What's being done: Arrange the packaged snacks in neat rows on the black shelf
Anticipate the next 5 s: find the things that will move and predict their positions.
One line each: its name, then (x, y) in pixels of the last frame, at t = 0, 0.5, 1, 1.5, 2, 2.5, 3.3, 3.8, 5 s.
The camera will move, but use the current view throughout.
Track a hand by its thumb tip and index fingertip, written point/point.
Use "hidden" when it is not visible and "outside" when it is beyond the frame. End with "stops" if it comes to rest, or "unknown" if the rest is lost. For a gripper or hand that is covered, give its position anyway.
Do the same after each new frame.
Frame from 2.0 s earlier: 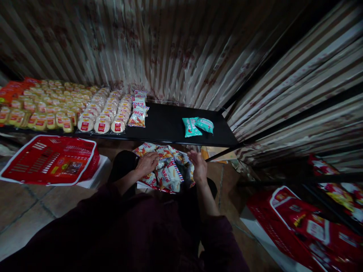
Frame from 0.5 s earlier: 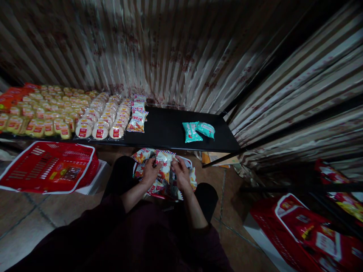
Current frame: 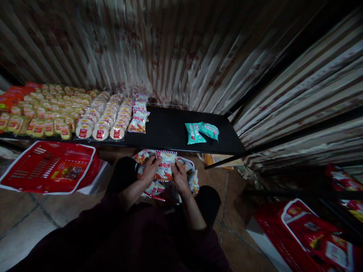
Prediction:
white snack packet with striped edges: (165, 166) (166, 159) (169, 153) (171, 148) (168, 152) (163, 149) (161, 140) (159, 136) (140, 123)
left hand: (161, 157)/(162, 158) (162, 150)/(162, 154) (161, 148)/(160, 146) (167, 154)/(166, 146) (171, 151)/(168, 145) (163, 151)/(163, 145) (160, 142)/(160, 137) (153, 139)/(154, 133) (140, 132)/(135, 121)
right hand: (172, 163)/(170, 159) (174, 158)/(172, 152) (175, 153)/(175, 148) (178, 149)/(175, 145) (181, 150)/(174, 145) (174, 153)/(171, 146) (165, 149)/(168, 140) (157, 142)/(163, 133) (143, 129)/(147, 123)

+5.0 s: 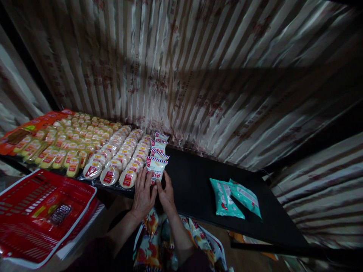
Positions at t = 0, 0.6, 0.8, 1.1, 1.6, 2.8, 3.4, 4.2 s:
left hand: (155, 186)/(152, 171) (156, 183)/(150, 168) (157, 183)/(151, 167) (159, 182)/(151, 167) (159, 183)/(151, 168) (166, 230)/(173, 213) (171, 262)/(181, 256) (188, 244)/(196, 241)
right hand: (158, 180)/(163, 171) (165, 162)/(169, 156) (167, 158)/(170, 153) (168, 156)/(172, 152) (169, 157)/(172, 153) (176, 203)/(172, 191) (197, 244)/(181, 228) (223, 227)/(204, 218)

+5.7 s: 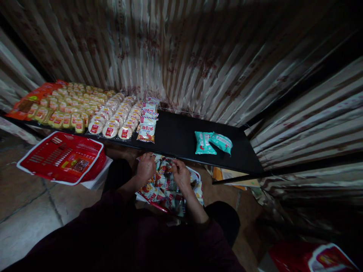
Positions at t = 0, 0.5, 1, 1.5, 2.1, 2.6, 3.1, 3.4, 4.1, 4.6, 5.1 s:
white snack packet with striped edges: hidden (152, 159) (153, 161) (159, 164) (172, 160) (172, 161) (179, 157) (178, 153) (172, 151) (173, 137) (176, 127)
left hand: (154, 163)/(156, 157) (153, 162)/(150, 156) (153, 163)/(153, 158) (157, 168)/(157, 158) (167, 161)/(166, 155) (170, 154)/(169, 156) (170, 153)/(168, 149) (178, 159)/(175, 151) (171, 152)/(173, 149) (170, 141)/(169, 136) (172, 135)/(174, 130)
right hand: (175, 165)/(171, 161) (162, 163)/(158, 159) (158, 165)/(155, 160) (163, 168)/(165, 161) (175, 164)/(176, 157) (177, 162)/(176, 156) (181, 162)/(186, 155) (177, 164)/(184, 154) (179, 162)/(180, 153) (175, 147)/(178, 140) (177, 134)/(181, 131)

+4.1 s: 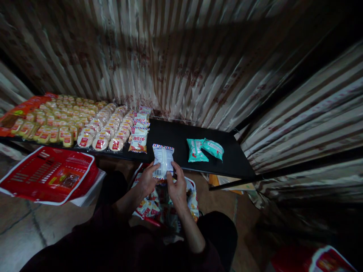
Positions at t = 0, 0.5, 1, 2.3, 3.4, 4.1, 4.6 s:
white snack packet with striped edges: (162, 161) (163, 147) (167, 136) (159, 115) stops
left hand: (161, 163)/(164, 159) (160, 152)/(160, 146) (162, 145)/(165, 140) (160, 122)/(162, 120) (161, 129)/(161, 122) (138, 138)/(133, 127) (139, 137)/(135, 127)
right hand: (170, 172)/(171, 163) (165, 158)/(169, 150) (168, 143)/(172, 139) unknown

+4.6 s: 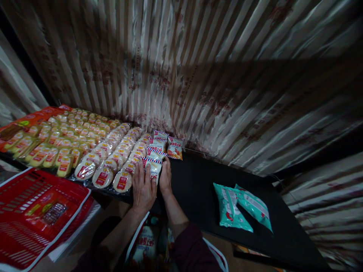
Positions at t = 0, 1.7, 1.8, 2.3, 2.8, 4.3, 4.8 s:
white snack packet with striped edges: (152, 172) (153, 174) (152, 172) (147, 182) stops
white snack packet with striped edges: hidden hidden hidden hidden hidden (185, 256) (177, 260)
left hand: (154, 178)/(150, 164) (157, 176)/(155, 162) (160, 180)/(158, 166) (176, 244)/(185, 234) (173, 267)/(180, 246) (175, 255)/(177, 246) (175, 246)/(174, 241)
right hand: (166, 162)/(165, 157) (175, 149)/(171, 145) (181, 156)/(176, 151) (194, 226)/(189, 214) (189, 263)/(185, 244) outside/(195, 250) outside/(189, 261)

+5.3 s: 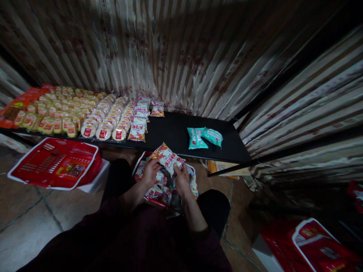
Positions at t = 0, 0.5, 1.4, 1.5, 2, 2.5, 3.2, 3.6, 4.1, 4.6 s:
white snack packet with striped edges: (167, 159) (166, 168) (168, 161) (168, 161) (162, 156) (160, 159) (162, 157) (165, 155) (168, 146) (165, 135)
left hand: (158, 158)/(157, 158) (163, 163)/(163, 162) (163, 166)/(165, 158) (166, 166)/(166, 157) (167, 162)/(162, 154) (160, 160)/(160, 155) (157, 155)/(162, 153) (159, 156)/(161, 150) (161, 154)/(163, 147) (162, 146)/(163, 138)
right hand: (175, 164)/(177, 159) (177, 159)/(177, 154) (172, 162)/(173, 155) (172, 161)/(173, 155) (170, 164)/(168, 156) (170, 164)/(169, 157) (164, 166)/(169, 156) (163, 166)/(170, 155) (172, 155)/(176, 146) (167, 142)/(170, 138)

